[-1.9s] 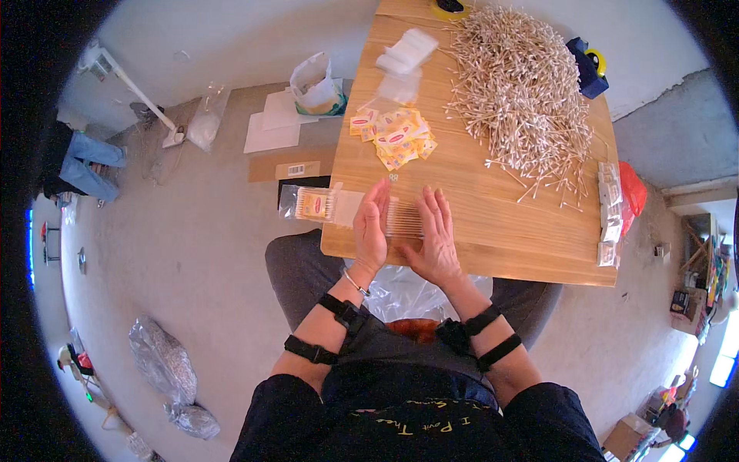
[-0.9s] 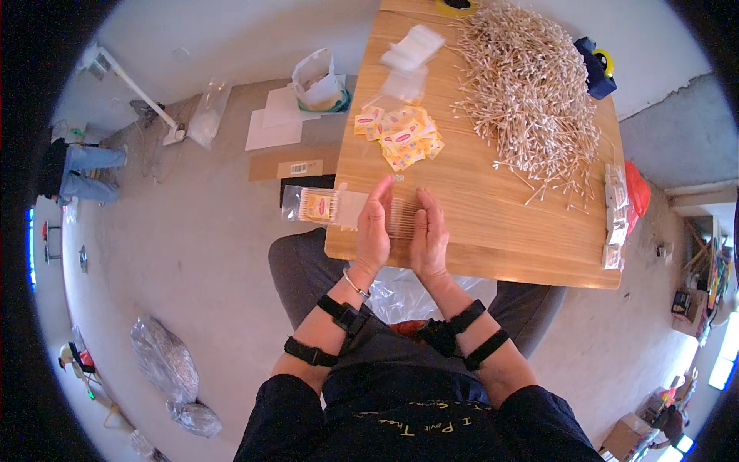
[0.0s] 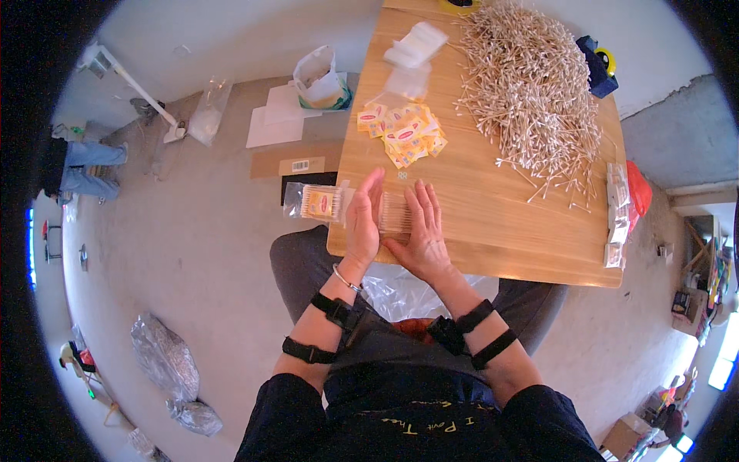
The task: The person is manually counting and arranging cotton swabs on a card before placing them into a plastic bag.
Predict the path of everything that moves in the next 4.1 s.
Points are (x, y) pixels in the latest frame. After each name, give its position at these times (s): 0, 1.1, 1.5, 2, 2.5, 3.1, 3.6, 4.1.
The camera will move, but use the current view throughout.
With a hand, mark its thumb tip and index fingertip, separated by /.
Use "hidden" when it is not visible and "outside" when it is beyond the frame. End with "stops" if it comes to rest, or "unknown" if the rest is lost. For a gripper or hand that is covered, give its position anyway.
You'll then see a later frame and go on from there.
right hand: (390, 236)/(413, 189) (394, 221)/(411, 189) (380, 231)/(402, 193) (401, 217)/(421, 183) (401, 209)/(403, 183) (403, 198)/(404, 180) (401, 197)/(403, 181) (386, 233)/(400, 196)

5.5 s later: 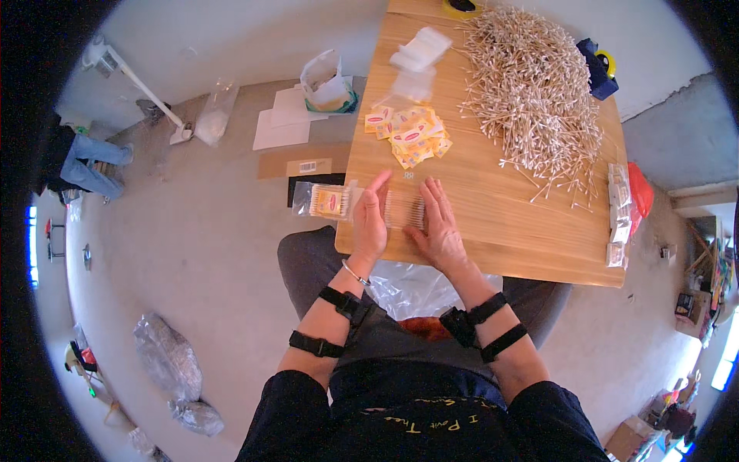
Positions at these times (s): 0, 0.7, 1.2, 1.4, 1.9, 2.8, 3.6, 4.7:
left hand: (365, 188)/(386, 173) (363, 190)/(384, 174) (371, 201)/(381, 184) (394, 245)/(389, 223) (406, 251)/(398, 221) (408, 241)/(398, 211) (411, 234)/(396, 204) (407, 222)/(396, 196)
right hand: (409, 230)/(424, 185) (416, 210)/(435, 178) (389, 242)/(411, 196) (390, 242)/(412, 194) unknown

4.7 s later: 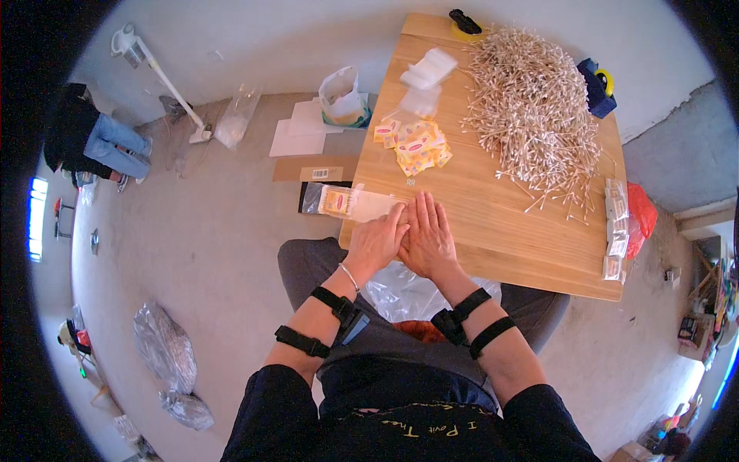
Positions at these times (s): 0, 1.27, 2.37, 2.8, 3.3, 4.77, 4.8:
bundle of cotton swabs: (404, 211) (400, 216) (394, 215) (393, 216) (386, 212) (374, 213) (374, 213)
left hand: (408, 226)/(400, 201) (392, 189)/(392, 179) (377, 201)/(388, 188) (378, 202)/(388, 189) (369, 197)/(380, 183) (359, 198)/(372, 184) (359, 197)/(372, 184)

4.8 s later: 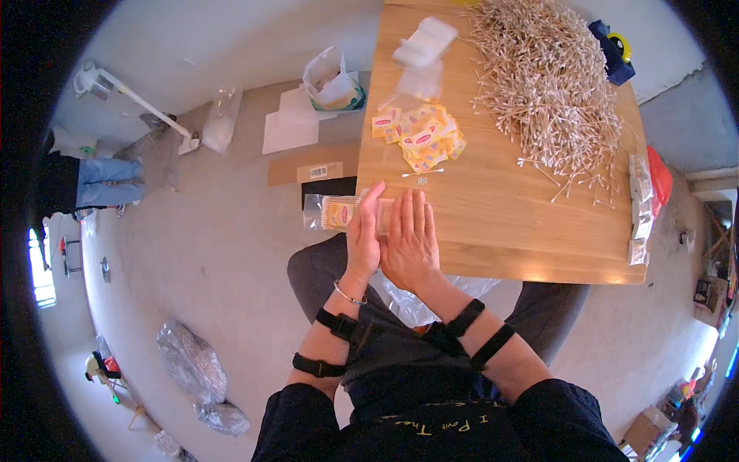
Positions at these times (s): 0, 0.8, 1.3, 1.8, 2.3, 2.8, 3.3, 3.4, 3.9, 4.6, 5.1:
bundle of cotton swabs: (385, 217) (372, 214) (365, 215) (370, 213) (357, 214) (349, 212) (341, 208) stops
small clear bag with yellow label: (333, 213) (351, 213) (350, 215) (349, 213) (349, 213) (342, 211) stops
left hand: (366, 206)/(379, 185) (335, 195)/(339, 179) (329, 195)/(331, 177) (307, 192)/(335, 172) (320, 192)/(341, 174) (341, 213)/(351, 218) (356, 201)/(355, 197) (357, 201)/(356, 197) (350, 214)/(353, 212) (356, 199)/(359, 199) (353, 217)/(358, 219)
right hand: (381, 236)/(401, 198) (367, 242)/(388, 201) (359, 238)/(379, 197) (385, 202)/(401, 169) (362, 201)/(374, 173) (361, 197)/(365, 172) (358, 205)/(364, 174) (357, 204)/(362, 177) (353, 200)/(358, 180) stops

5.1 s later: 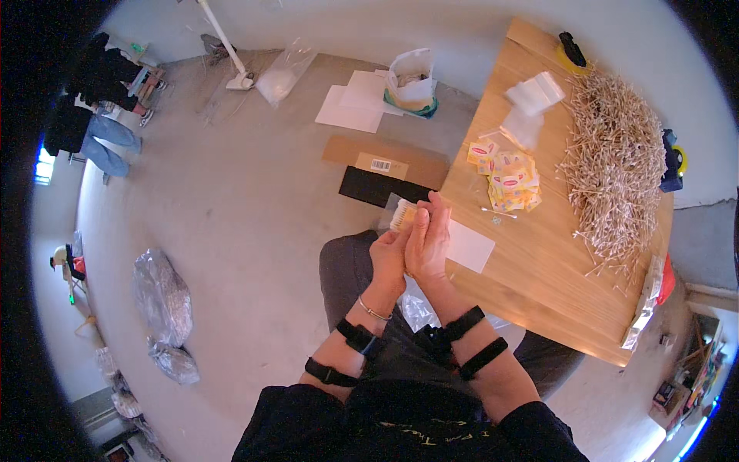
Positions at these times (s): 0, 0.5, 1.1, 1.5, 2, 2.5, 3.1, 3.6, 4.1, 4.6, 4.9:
bundle of cotton swabs: (405, 216) (405, 214) (404, 217) (404, 216) (408, 212) (404, 215) hidden hidden (420, 222) (398, 214) (415, 245)
small clear bag with yellow label: (402, 215) (404, 213) (403, 217) (404, 216) (408, 212) (404, 215) (417, 220) (420, 212) (418, 222) (397, 214) (414, 245)
left hand: (412, 226)/(413, 228) (418, 215)/(418, 212) (413, 224)/(415, 226) (416, 224)/(416, 221) (416, 211)/(418, 215) (410, 218)/(408, 218) (426, 211)/(415, 212) (415, 199)/(404, 205) (415, 198)/(405, 209) (395, 189)/(384, 196) (406, 215)/(397, 222)
right hand: (423, 210)/(431, 195) (422, 212)/(430, 195) (424, 211)/(427, 197) (423, 212)/(427, 197) (425, 213)/(430, 195) (425, 210)/(431, 196) (427, 211)/(439, 190) (422, 215)/(447, 189) (427, 224)/(446, 209) (404, 225)/(443, 199) (472, 211)/(456, 191)

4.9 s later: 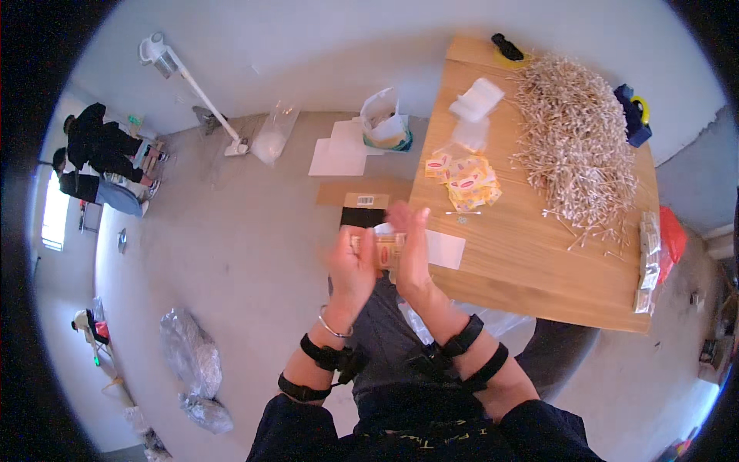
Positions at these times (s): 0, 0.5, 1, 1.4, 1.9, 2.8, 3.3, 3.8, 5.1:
bundle of cotton swabs: (385, 251) (424, 275) (475, 307) (487, 318) (490, 315) (478, 312) (488, 317) (488, 315) (486, 289)
small clear bag with yellow label: (383, 251) (453, 268) (475, 307) (487, 316) (490, 313) (478, 314) (488, 316) (488, 314) (489, 288)
left hand: (370, 226)/(367, 235) (442, 250)/(437, 259) (493, 320)/(496, 304) (503, 338)/(506, 323) (509, 328)/(510, 317) (494, 330)/(502, 312) (501, 338)/(507, 318) (500, 332)/(502, 321) (500, 292)/(496, 262)
right hand: (425, 212)/(418, 202) (501, 229)/(454, 242) (498, 250)/(493, 265) (500, 304)/(475, 278) (521, 311)/(479, 282) (518, 304)/(519, 309) (527, 307)/(534, 304) (517, 318)/(525, 314) (505, 300)/(507, 288)

